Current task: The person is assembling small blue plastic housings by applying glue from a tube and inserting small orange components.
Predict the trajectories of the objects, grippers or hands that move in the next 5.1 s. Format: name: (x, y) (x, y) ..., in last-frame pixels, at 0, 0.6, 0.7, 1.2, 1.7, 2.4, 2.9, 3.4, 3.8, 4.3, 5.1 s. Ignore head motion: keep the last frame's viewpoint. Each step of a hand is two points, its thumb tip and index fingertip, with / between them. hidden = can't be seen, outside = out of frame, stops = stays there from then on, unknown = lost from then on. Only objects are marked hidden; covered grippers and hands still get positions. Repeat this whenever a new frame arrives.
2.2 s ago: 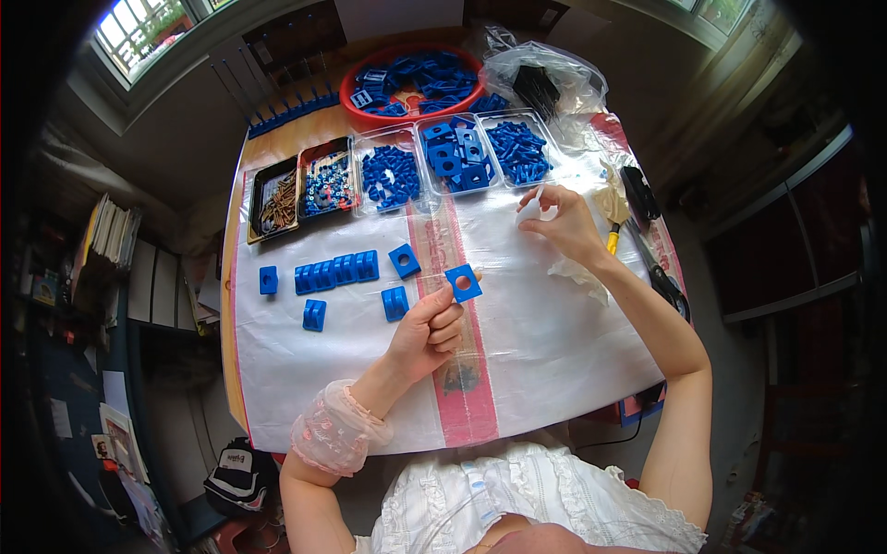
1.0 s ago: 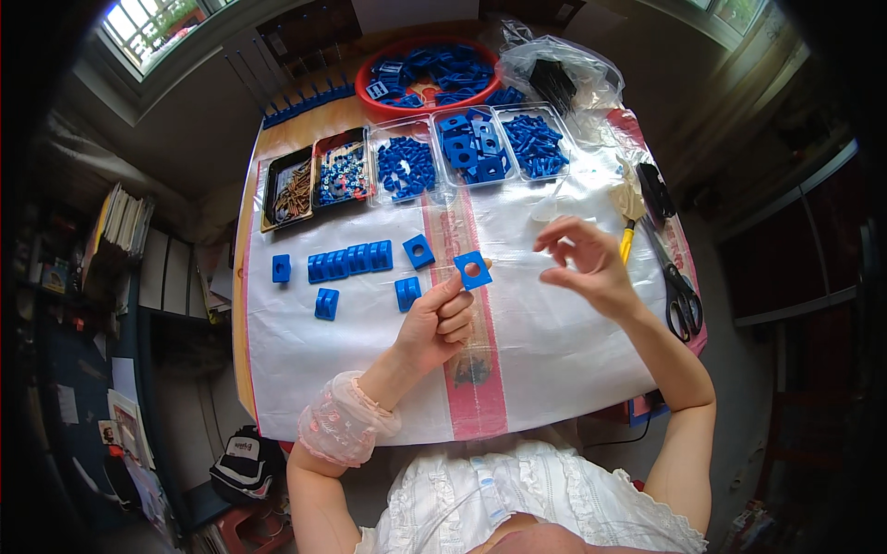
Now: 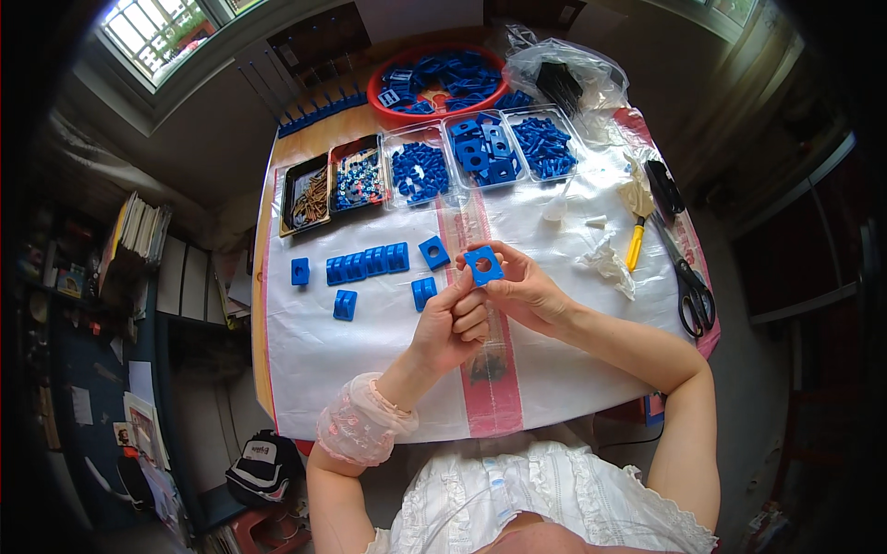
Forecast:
blue square plate with round hole: (484, 266) (498, 257) (509, 259) (513, 292) (509, 291) (511, 287) (537, 250) (533, 258) (522, 253) (527, 242) (499, 272)
blue curved slotted housing piece: (424, 292) (424, 292) (424, 292) (424, 292) (424, 292) (424, 292) (424, 292) (425, 289) (458, 265) (472, 272) (484, 280)
left hand: (464, 268)/(477, 276) (471, 266)/(497, 274) (478, 269)/(503, 273) (513, 295)/(523, 288) (502, 288)/(507, 300) (488, 281)/(530, 291) (417, 265)/(403, 277) (434, 288)/(407, 294) (458, 268)/(453, 266) (478, 286)/(462, 270) (470, 274)/(493, 279)
right hand: (490, 287)/(469, 246) (499, 290)/(485, 240) (518, 288)/(504, 243) (539, 281)/(519, 262) (532, 279)/(513, 256) (521, 300)/(519, 271) (547, 269)/(545, 235) (541, 274)/(540, 244) (533, 272)/(530, 237) (538, 261)/(534, 224) (513, 286)/(500, 254)

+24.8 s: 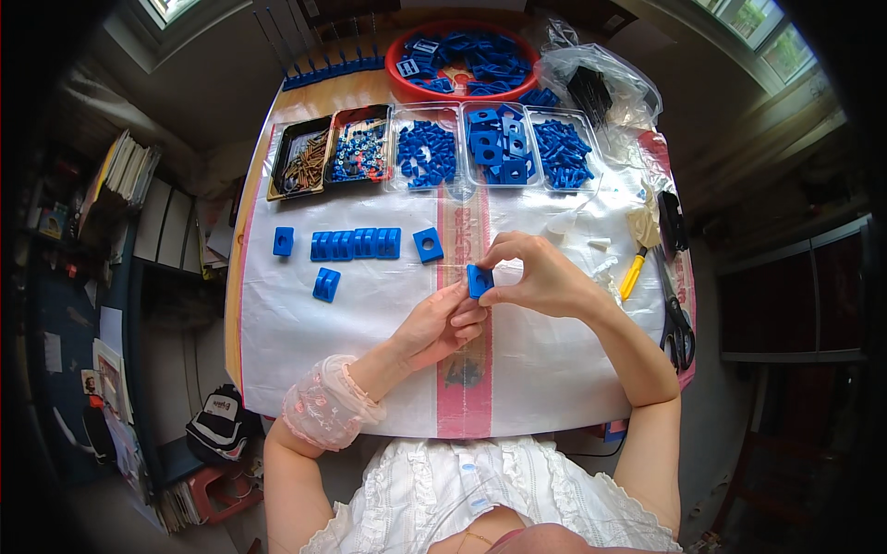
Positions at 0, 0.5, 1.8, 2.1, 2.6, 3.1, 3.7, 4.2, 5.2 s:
blue square plate with round hole: (481, 281) (480, 281) (490, 288) (494, 292) (497, 291) (500, 294) (494, 302) (493, 301) (499, 297)
blue curved slotted housing piece: (473, 283) (472, 283) (490, 289) (494, 293) (493, 301) (497, 307) (494, 303) (493, 304) (499, 311)
left hand: (465, 280)/(482, 291) (465, 281)/(482, 290) (480, 292)/(496, 277) (483, 297)/(498, 280) (482, 303)/(500, 281) (484, 305)/(503, 286) (483, 299)/(499, 293) (485, 300)/(500, 295) (492, 311)/(502, 289)
right hand: (490, 297)/(487, 273) (489, 299)/(484, 270) (523, 274)/(520, 232) (516, 280)/(507, 274) (507, 299)/(503, 277) (506, 302)/(507, 286) (511, 298)/(503, 287) (508, 303)/(501, 286) (507, 307)/(505, 287)

